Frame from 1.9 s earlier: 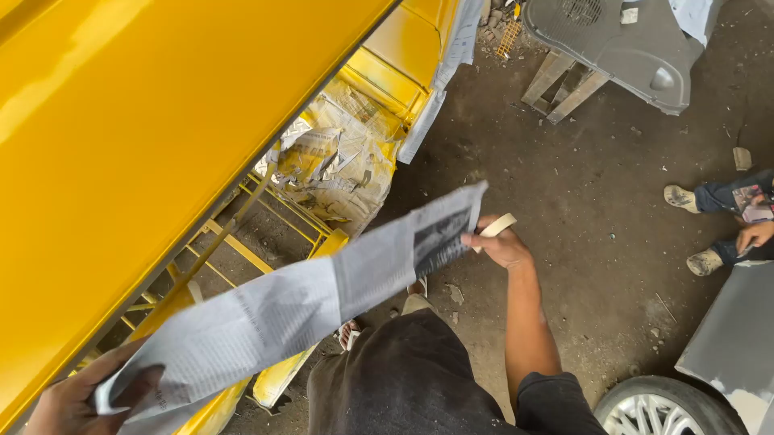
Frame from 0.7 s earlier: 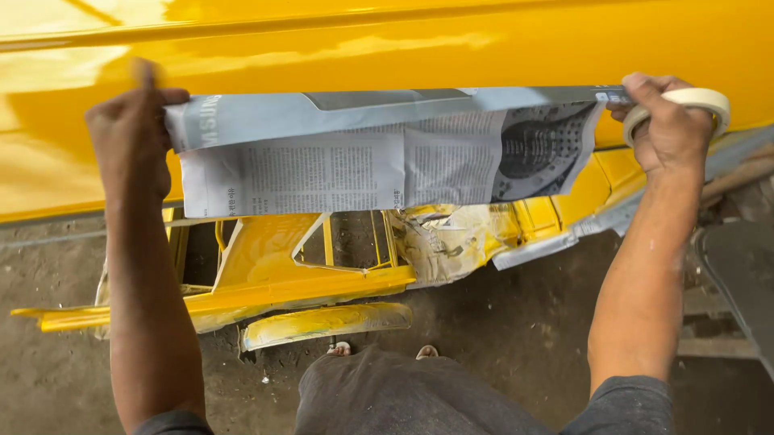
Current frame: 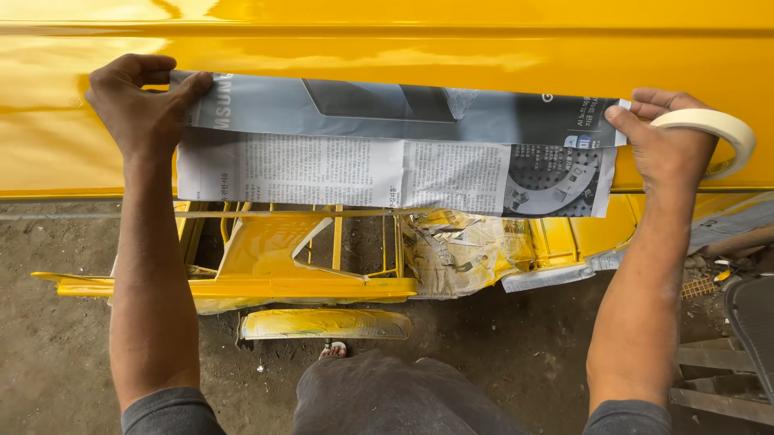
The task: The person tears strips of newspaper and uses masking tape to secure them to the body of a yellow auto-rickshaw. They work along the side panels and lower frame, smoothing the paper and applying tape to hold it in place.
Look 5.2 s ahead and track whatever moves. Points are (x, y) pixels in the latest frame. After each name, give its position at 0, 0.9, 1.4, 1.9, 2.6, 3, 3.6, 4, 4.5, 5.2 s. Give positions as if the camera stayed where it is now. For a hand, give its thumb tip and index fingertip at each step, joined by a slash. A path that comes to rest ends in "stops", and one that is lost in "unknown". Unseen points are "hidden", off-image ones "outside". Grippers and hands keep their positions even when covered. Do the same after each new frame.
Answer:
masking tape roll: (704, 140) (561, 161) (590, 245) (628, 354) outside outside outside outside outside outside
large newspaper sheet: (399, 145) (363, 149) (390, 168) (396, 263) (403, 385) (399, 391) (364, 356) (362, 343) (414, 375) (440, 423)
left hand: (205, 82)/(170, 63) (422, 148)/(411, 94) (383, 135)/(384, 112) unknown
right hand: (609, 118)/(636, 95) (491, 123)/(521, 88) unknown

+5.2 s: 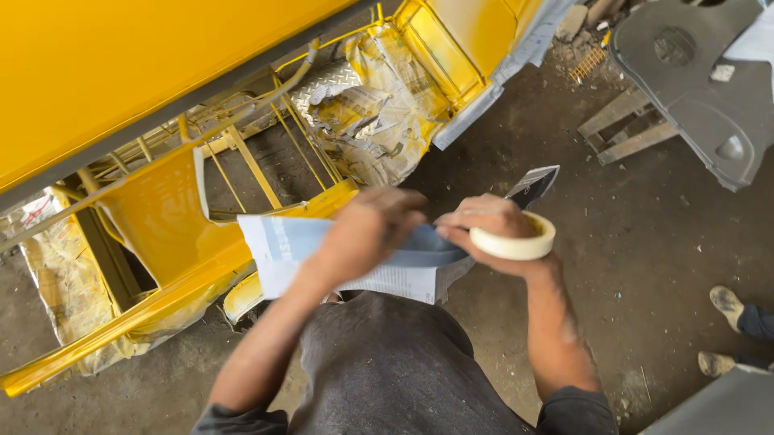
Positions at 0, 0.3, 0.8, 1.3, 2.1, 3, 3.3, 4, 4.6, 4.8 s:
masking tape roll: (513, 237) (519, 240) (487, 235) (564, 204) (636, 199) (713, 58) outside outside outside outside
large newspaper sheet: (393, 256) (401, 269) (395, 281) (417, 226) (475, 203) (589, 79) (627, 22) outside outside outside
left hand: (401, 216)/(407, 206) (404, 242)/(397, 238) (397, 230)/(397, 218) (394, 200)/(387, 190) (541, 193)/(548, 183) (604, 56)/(603, 54) (631, 2)/outside outside outside outside
right hand: (446, 228)/(448, 221) (452, 237)/(453, 232) (425, 237)/(425, 231) (480, 193)/(480, 183) (579, 180)/(585, 172) (657, 45)/(666, 41) outside outside outside outside

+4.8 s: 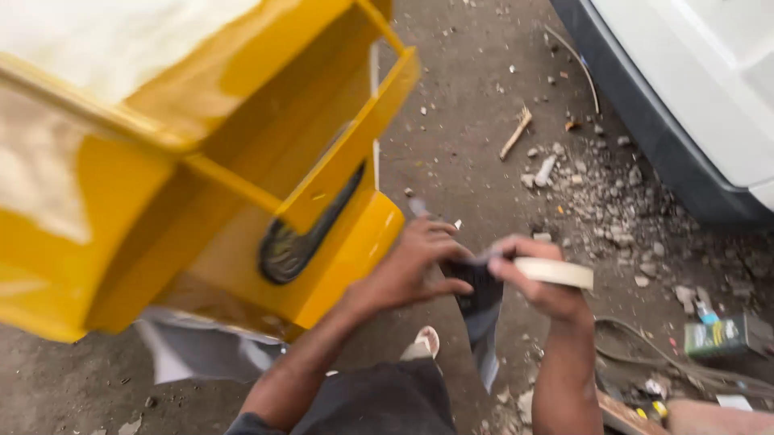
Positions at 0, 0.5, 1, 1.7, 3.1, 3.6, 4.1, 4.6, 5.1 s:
masking tape roll: (551, 273) (610, 174) (589, 164) (610, 160) (621, 158) (578, 68) (533, 6) outside outside
large newspaper sheet: (479, 302) (499, 209) (493, 190) (510, 157) (522, 113) (475, 43) (463, 26) outside outside
narrow newspaper strip: hidden hidden hidden hidden (592, 92) (546, 43) (493, 1) outside outside
left hand: (463, 291)/(466, 258) (519, 181)/(519, 167) (519, 157)/(518, 150) (483, 128)/(479, 120) (488, 109)/(488, 120) (471, 63)/(465, 58) (431, 8)/(433, 17) outside outside
right hand: (493, 269)/(490, 264) (538, 179)/(536, 156) (524, 156)/(520, 147) (566, 163)/(554, 148) (592, 134)/(587, 140) (544, 61)/(542, 63) outside/(494, 6) outside outside

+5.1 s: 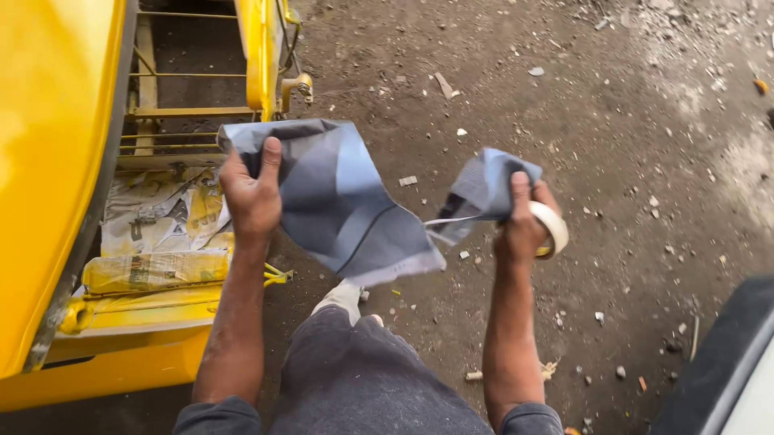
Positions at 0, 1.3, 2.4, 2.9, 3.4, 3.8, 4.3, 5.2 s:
masking tape roll: (547, 230) outside (249, 193) (223, 272) (175, 266) (173, 258) (174, 255) (187, 234)
large newspaper sheet: (333, 199) outside outside outside hidden hidden hidden hidden
narrow newspaper strip: (486, 191) outside (260, 288) (198, 358) (165, 348) (161, 338) (144, 323) (157, 314)
right hand: (523, 177)/(517, 180) outside (266, 238)/(264, 236) (198, 320)/(191, 319) (108, 307)/(87, 290) (110, 290)/(97, 287) (119, 293)/(101, 293) (156, 283)/(126, 283)

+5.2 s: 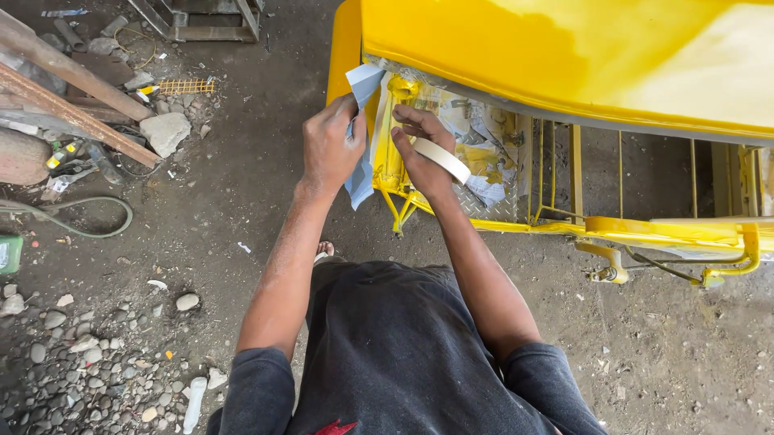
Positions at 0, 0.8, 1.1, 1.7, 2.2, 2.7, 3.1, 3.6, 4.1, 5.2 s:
masking tape roll: (441, 161) (424, 168) (434, 153) (431, 162) (417, 175) (417, 171) (419, 176) (411, 188) (403, 195) (393, 208)
narrow newspaper strip: (363, 133) (366, 121) (362, 122) (366, 122) (368, 118) (367, 117) (384, 133) (396, 115) (363, 121) (302, 139)
left hand: (362, 112)/(359, 102) (376, 123)/(371, 117) (377, 109)/(372, 98) (362, 136)/(361, 122) (370, 145)/(367, 130) (364, 143)/(364, 135) (361, 160)/(362, 140) (363, 164)/(367, 141) (363, 170)/(364, 164) (364, 186)/(360, 181)
right hand: (396, 131)/(399, 107) (380, 137)/(385, 94) (383, 127)/(381, 89) (392, 144)/(387, 119) (379, 153)/(378, 126) (384, 156)/(376, 125) (385, 164)/(384, 148) (382, 172)/(384, 153) (377, 179)/(375, 155) (373, 200)/(374, 173)

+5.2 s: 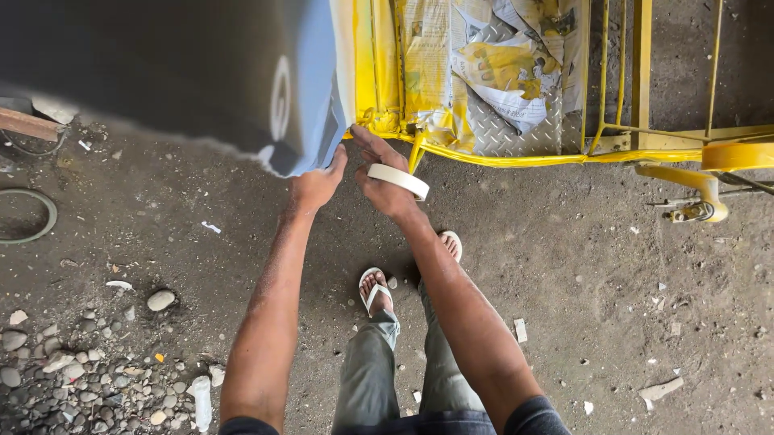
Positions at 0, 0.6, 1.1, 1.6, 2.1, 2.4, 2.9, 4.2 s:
masking tape roll: (398, 181) (398, 186) (400, 187) (443, 175) (666, 259) (691, 320) (607, 272) hidden
narrow newspaper strip: (206, 79) (197, 89) outside (306, 36) (231, 96) (155, 101) hidden hidden
left hand: (343, 149)/(335, 140) (343, 160)/(334, 151) (343, 149)/(333, 131) (310, 101)/(306, 70) unknown
right hand: (362, 172)/(357, 125) (360, 180)/(357, 133) (352, 172)/(349, 119) (357, 160)/(343, 67) unknown

